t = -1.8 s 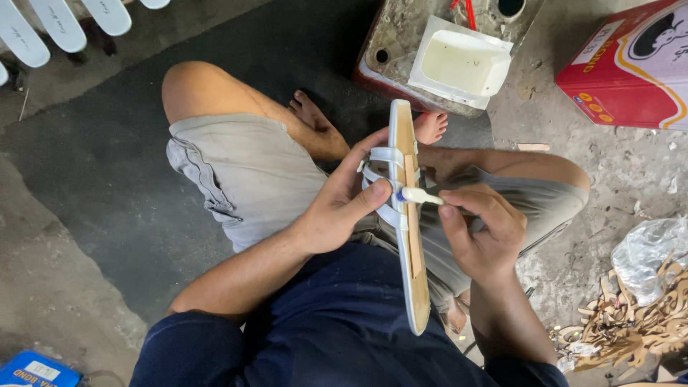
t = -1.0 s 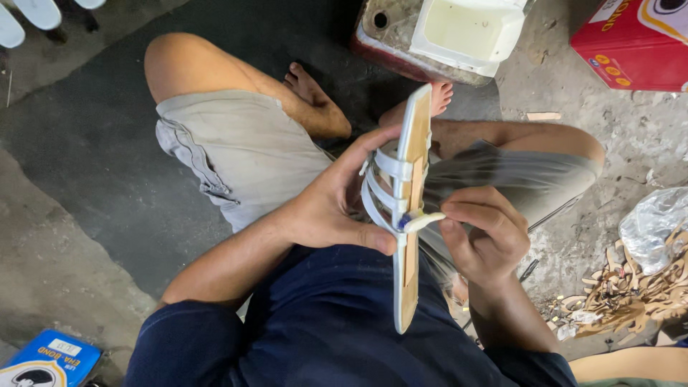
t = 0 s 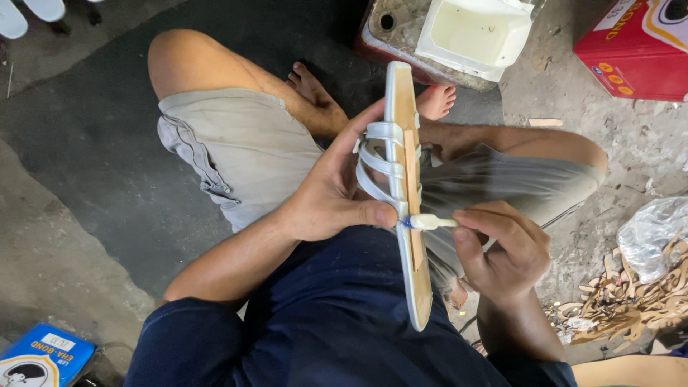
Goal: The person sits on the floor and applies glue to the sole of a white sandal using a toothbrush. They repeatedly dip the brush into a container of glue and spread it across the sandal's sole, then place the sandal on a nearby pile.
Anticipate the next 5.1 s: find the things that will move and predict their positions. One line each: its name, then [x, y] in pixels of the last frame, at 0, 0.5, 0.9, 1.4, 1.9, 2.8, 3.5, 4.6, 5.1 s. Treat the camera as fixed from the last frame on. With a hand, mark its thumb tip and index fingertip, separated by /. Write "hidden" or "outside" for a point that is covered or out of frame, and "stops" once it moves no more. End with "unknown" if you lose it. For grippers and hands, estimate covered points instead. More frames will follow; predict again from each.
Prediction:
white strappy sandal: [407, 196] [406, 184] [393, 154] [429, 127] [395, 105] [401, 161] [388, 120] [429, 154] [425, 161]
white and blue toothbrush: [453, 223] [452, 234] [466, 244] [541, 199] [514, 22] [430, 165] [432, 199] [501, 121] [481, 124]
left hand: [393, 223]/[388, 103] [385, 203]/[376, 92] [366, 154]/[353, 68] [404, 162]/[398, 91] [402, 156]/[373, 78] [393, 161]/[384, 161] [386, 126]/[374, 95] [407, 198]/[424, 121] [397, 194]/[425, 118]
right hand: [457, 220]/[465, 211] [454, 227]/[460, 219] [464, 248]/[473, 225] [489, 172]/[507, 169] [521, 40]/[519, 29] [436, 175]/[435, 164] [434, 208]/[439, 198] [501, 130]/[511, 118] [483, 130]/[493, 121]

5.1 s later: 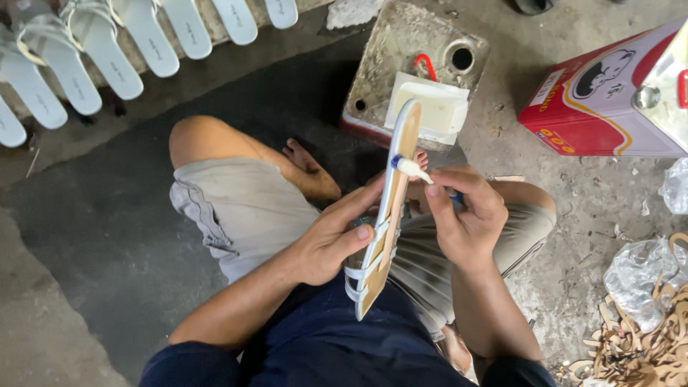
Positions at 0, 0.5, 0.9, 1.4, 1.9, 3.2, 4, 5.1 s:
white strappy sandal: [389, 206] [381, 200] [382, 197] [372, 190] [375, 182] [360, 181] [373, 165] [372, 164]
white and blue toothbrush: [429, 180] [411, 209] [411, 211] [410, 216] [401, 236] [447, 122] [409, 222] [408, 232]
left hand: [369, 231]/[387, 176] [362, 220]/[378, 162] [363, 216]/[374, 159] [356, 207]/[366, 150] [362, 209]/[368, 151] [341, 193]/[350, 168] [362, 218]/[365, 216] [360, 218]/[364, 218]
right hand: [431, 184]/[437, 177] [414, 209]/[418, 205] [414, 211]/[417, 206] [414, 217]/[417, 211] [409, 232]/[411, 227] [453, 127]/[455, 125] [413, 226]/[416, 219] [412, 233]/[415, 227]

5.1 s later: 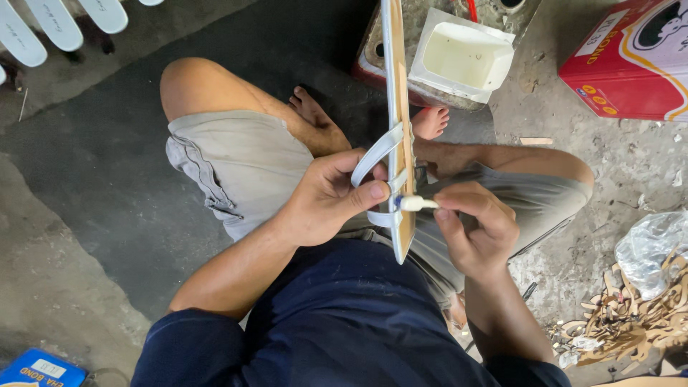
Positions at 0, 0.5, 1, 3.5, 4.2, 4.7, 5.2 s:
white strappy sandal: [399, 124] [400, 120] [363, 129] hidden hidden hidden hidden
white and blue toothbrush: [434, 204] [434, 212] [465, 127] [686, 31] [627, 28] [517, 75] [498, 181]
white strappy sandal: hidden hidden hidden hidden outside [372, 188] [413, 138]
left hand: [380, 190]/[384, 189] [377, 184]/[384, 177] [387, 208]/[397, 183] outside outside [337, 167]/[371, 124] [405, 196]/[399, 129]
right hand: [439, 205]/[444, 200] [439, 212]/[444, 208] [455, 129]/[428, 118] outside/[682, 27] [617, 40]/[629, 33] [529, 82]/[526, 73] [499, 192]/[506, 172]

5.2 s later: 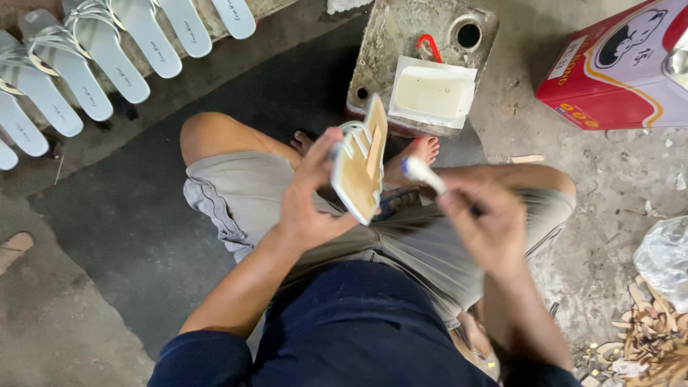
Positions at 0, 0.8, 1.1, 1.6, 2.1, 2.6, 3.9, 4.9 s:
white and blue toothbrush: [440, 187] [417, 190] [414, 199] [418, 200] [417, 204] [418, 211] [431, 225] [457, 87]
white strappy sandal: [361, 161] [374, 155] [376, 158] [386, 177] [385, 195] [385, 199] [387, 234] [372, 233]
left hand: [367, 210]/[344, 156] [384, 207]/[372, 197] [386, 211]/[369, 199] [394, 228]/[375, 182] [394, 247]/[370, 166] [387, 256]/[367, 151] [366, 247]/[364, 156] [336, 190]/[377, 168]
right hand: [442, 196]/[444, 179] [420, 197]/[425, 186] [415, 207]/[415, 195] [420, 205]/[422, 195] [418, 208]/[421, 199] [419, 212]/[422, 203] [436, 220]/[438, 212] [462, 87]/[464, 84]

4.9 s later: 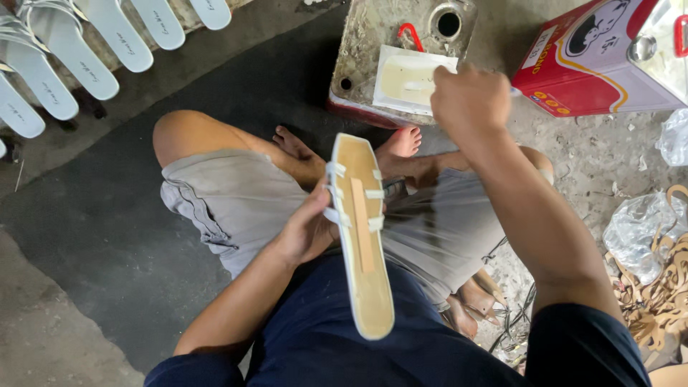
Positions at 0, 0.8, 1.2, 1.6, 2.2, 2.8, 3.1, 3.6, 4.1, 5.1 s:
white and blue toothbrush: [434, 87] [400, 202] [401, 214] [401, 225] [401, 233] [408, 231] [404, 224] [405, 233] [477, 217] [459, 128]
white strappy sandal: [360, 231] [375, 222] [367, 225] [362, 242] [367, 231] [361, 219] [366, 225] [358, 207] [378, 171] [331, 183]
left hand: [323, 190]/[362, 167] [356, 217]/[351, 146] [349, 215]/[340, 144] [351, 258]/[353, 166] [360, 262]/[348, 151] [354, 235]/[330, 142] [357, 244]/[339, 146] [341, 215]/[318, 134] [359, 199]/[314, 137] [347, 186]/[317, 163]
right hand: [439, 87]/[442, 84] [402, 201]/[407, 193] [406, 213]/[410, 206] [405, 223]/[410, 216] [404, 230]/[407, 223] [411, 228]/[415, 222] [406, 222]/[410, 215] [407, 231]/[412, 224] [431, 196]/[449, 194] [461, 131]/[462, 124]

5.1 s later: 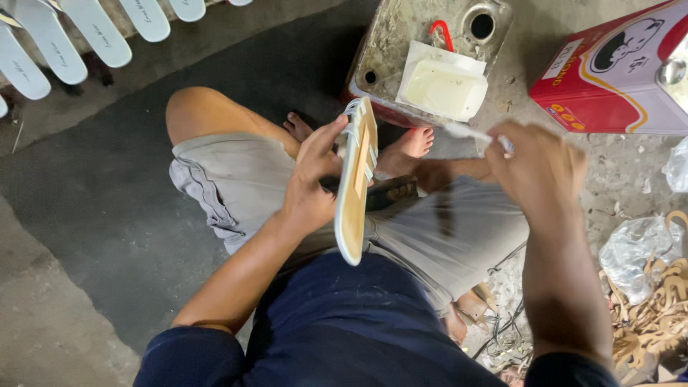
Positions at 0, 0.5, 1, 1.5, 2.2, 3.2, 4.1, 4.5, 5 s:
white and blue toothbrush: [489, 139] [413, 191] [409, 220] [417, 209] [436, 192] [427, 186] [414, 200] [408, 218] [443, 126]
white strappy sandal: [356, 177] [389, 198] [369, 159] [382, 158] [409, 192] [395, 180] [385, 169] [388, 165] [375, 199]
left hand: [369, 182]/[348, 155] [384, 194]/[375, 193] [368, 156]/[358, 144] [380, 182]/[369, 133] [401, 250]/[414, 155] [368, 203]/[391, 151] [363, 192]/[378, 129] [366, 194]/[381, 133] [351, 179]/[388, 156]
right hand: [492, 143]/[493, 136] [417, 201]/[417, 191] [411, 227]/[411, 215] [418, 215]/[423, 205] [436, 198]/[441, 188] [429, 186]/[435, 182] [415, 200]/[421, 196] [412, 215]/[416, 209] [452, 134]/[452, 124]

